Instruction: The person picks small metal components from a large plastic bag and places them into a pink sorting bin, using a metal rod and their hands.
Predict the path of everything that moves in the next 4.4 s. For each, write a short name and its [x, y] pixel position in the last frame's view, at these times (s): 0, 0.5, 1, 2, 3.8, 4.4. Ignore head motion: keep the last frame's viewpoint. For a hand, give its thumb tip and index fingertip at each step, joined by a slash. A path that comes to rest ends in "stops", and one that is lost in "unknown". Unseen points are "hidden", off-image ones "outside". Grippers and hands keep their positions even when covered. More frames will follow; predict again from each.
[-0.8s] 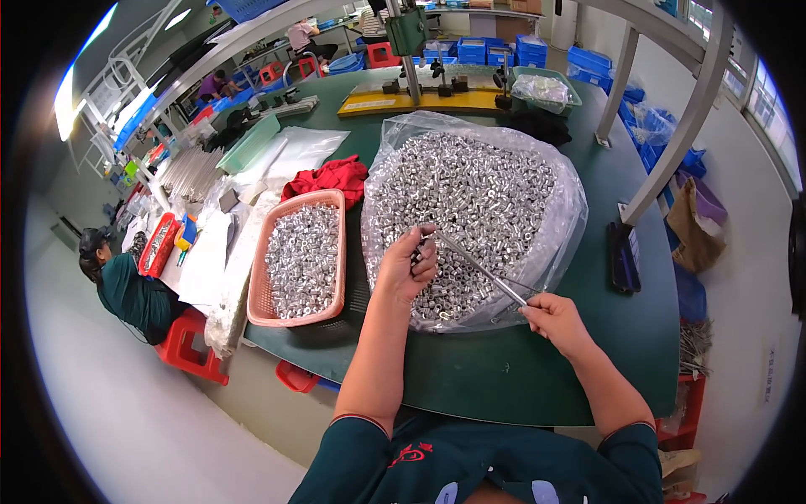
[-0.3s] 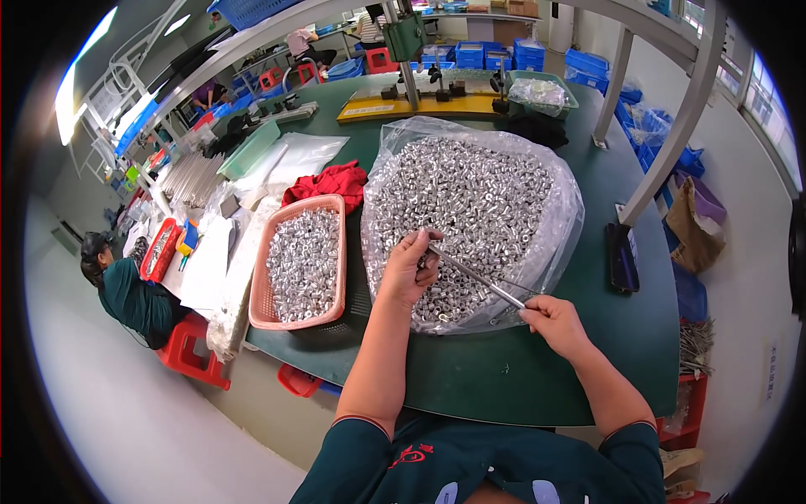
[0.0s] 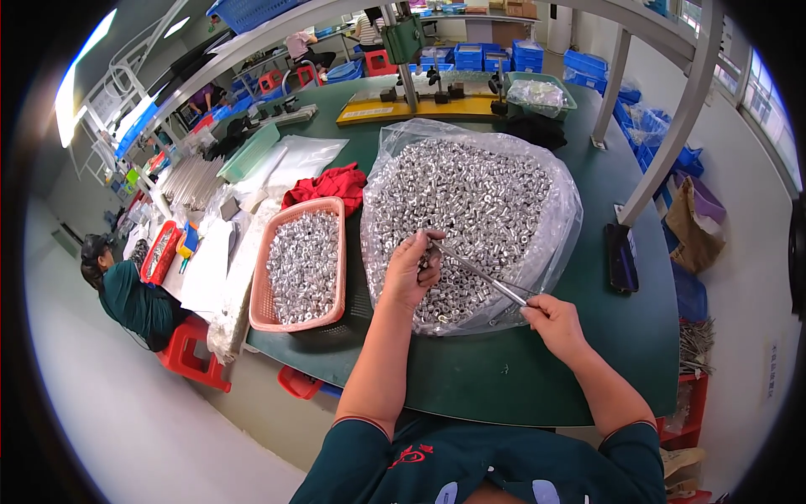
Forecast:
left hand: [419, 231]/[439, 235] [416, 231]/[436, 237] [425, 232]/[440, 241] [412, 234]/[436, 234] [427, 234]/[452, 248] [419, 238]/[439, 242]

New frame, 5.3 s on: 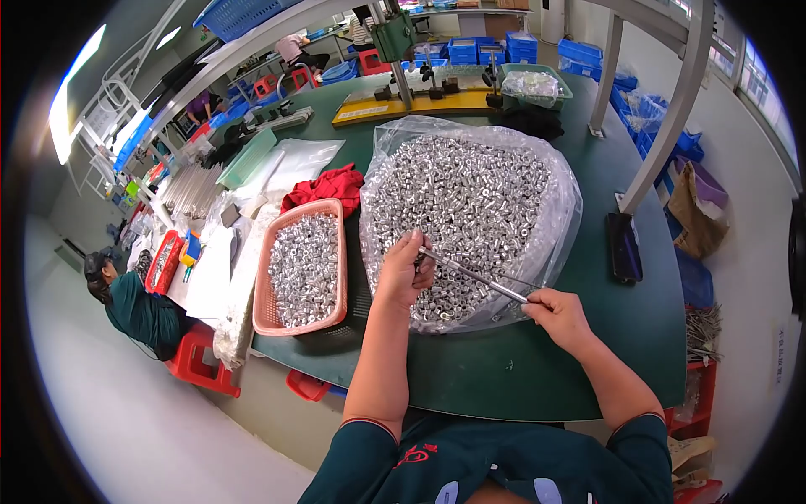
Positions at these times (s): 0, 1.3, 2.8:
left hand: [413, 229]/[425, 243] [406, 236]/[414, 227] [415, 238]/[424, 230]

